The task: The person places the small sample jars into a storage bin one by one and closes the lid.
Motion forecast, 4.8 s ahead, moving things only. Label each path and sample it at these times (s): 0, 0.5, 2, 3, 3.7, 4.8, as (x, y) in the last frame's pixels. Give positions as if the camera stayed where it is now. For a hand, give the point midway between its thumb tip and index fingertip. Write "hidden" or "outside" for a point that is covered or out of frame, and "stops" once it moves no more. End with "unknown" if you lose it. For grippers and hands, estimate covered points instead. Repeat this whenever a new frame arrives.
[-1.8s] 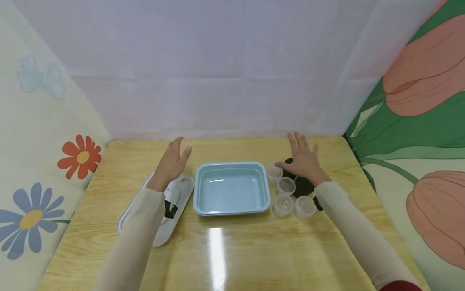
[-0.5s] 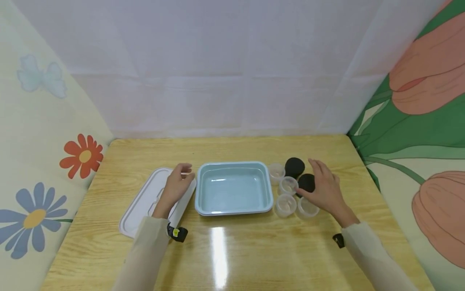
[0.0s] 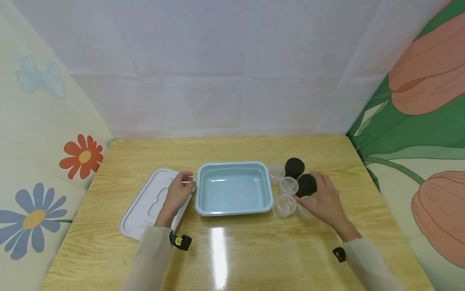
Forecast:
left hand: (185, 177) (188, 180) (189, 185) (189, 184) stops
right hand: (296, 186) (300, 195) (298, 204) (298, 204) stops

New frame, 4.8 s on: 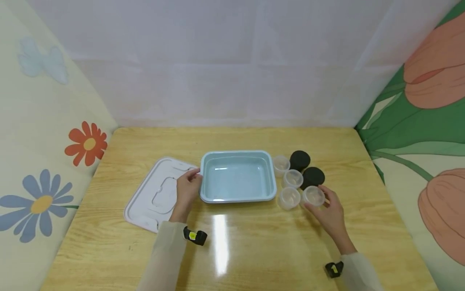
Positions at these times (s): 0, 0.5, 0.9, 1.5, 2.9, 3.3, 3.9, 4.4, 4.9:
small clear plastic jar: (314, 197) (313, 193) (314, 189) (308, 178) (276, 165) (267, 163) (249, 164) (234, 166) (225, 168)
right hand: (304, 195) (304, 191) (306, 188) (299, 176) (265, 164) (258, 161) (239, 163) (224, 166) (215, 167)

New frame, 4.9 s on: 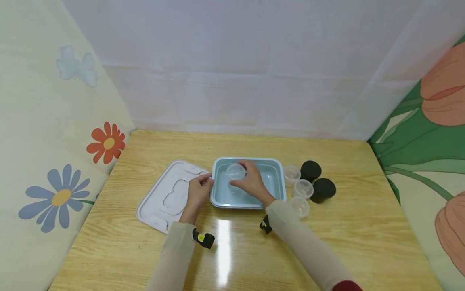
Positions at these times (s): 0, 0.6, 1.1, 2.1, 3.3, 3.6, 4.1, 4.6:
right hand: (225, 172) (219, 173) (218, 174) (234, 168) (266, 178) (275, 182) (288, 191) (293, 201)

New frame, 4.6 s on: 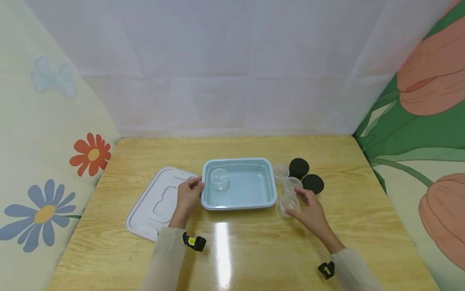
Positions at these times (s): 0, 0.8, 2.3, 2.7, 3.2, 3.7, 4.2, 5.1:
small clear plastic jar: (288, 207) (289, 206) (293, 196) (291, 187) (275, 177) (254, 180) (241, 187) (226, 191)
right hand: (283, 200) (281, 205) (285, 194) (282, 186) (266, 176) (245, 179) (232, 186) (216, 192)

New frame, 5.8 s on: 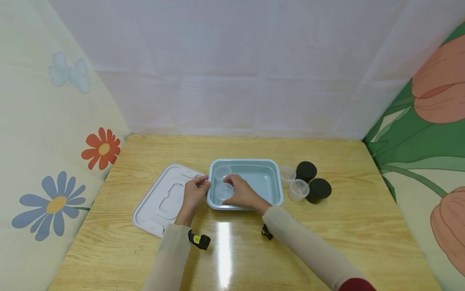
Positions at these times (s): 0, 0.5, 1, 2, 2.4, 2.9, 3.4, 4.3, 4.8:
right hand: (215, 193) (215, 194) (220, 189) (253, 182) (266, 184) (286, 184) (304, 183) (313, 184) (311, 185)

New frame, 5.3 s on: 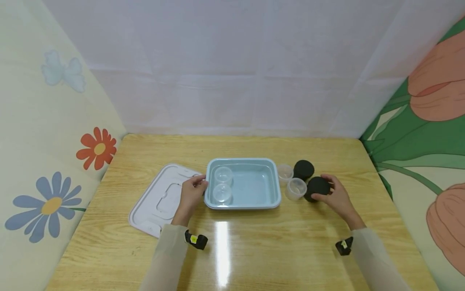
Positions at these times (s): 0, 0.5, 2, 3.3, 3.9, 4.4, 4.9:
small black jar: (318, 188) (323, 182) (287, 164) (245, 173) (242, 175) stops
right hand: (310, 183) (316, 176) (278, 159) (235, 171) (231, 173) (233, 173) (249, 169)

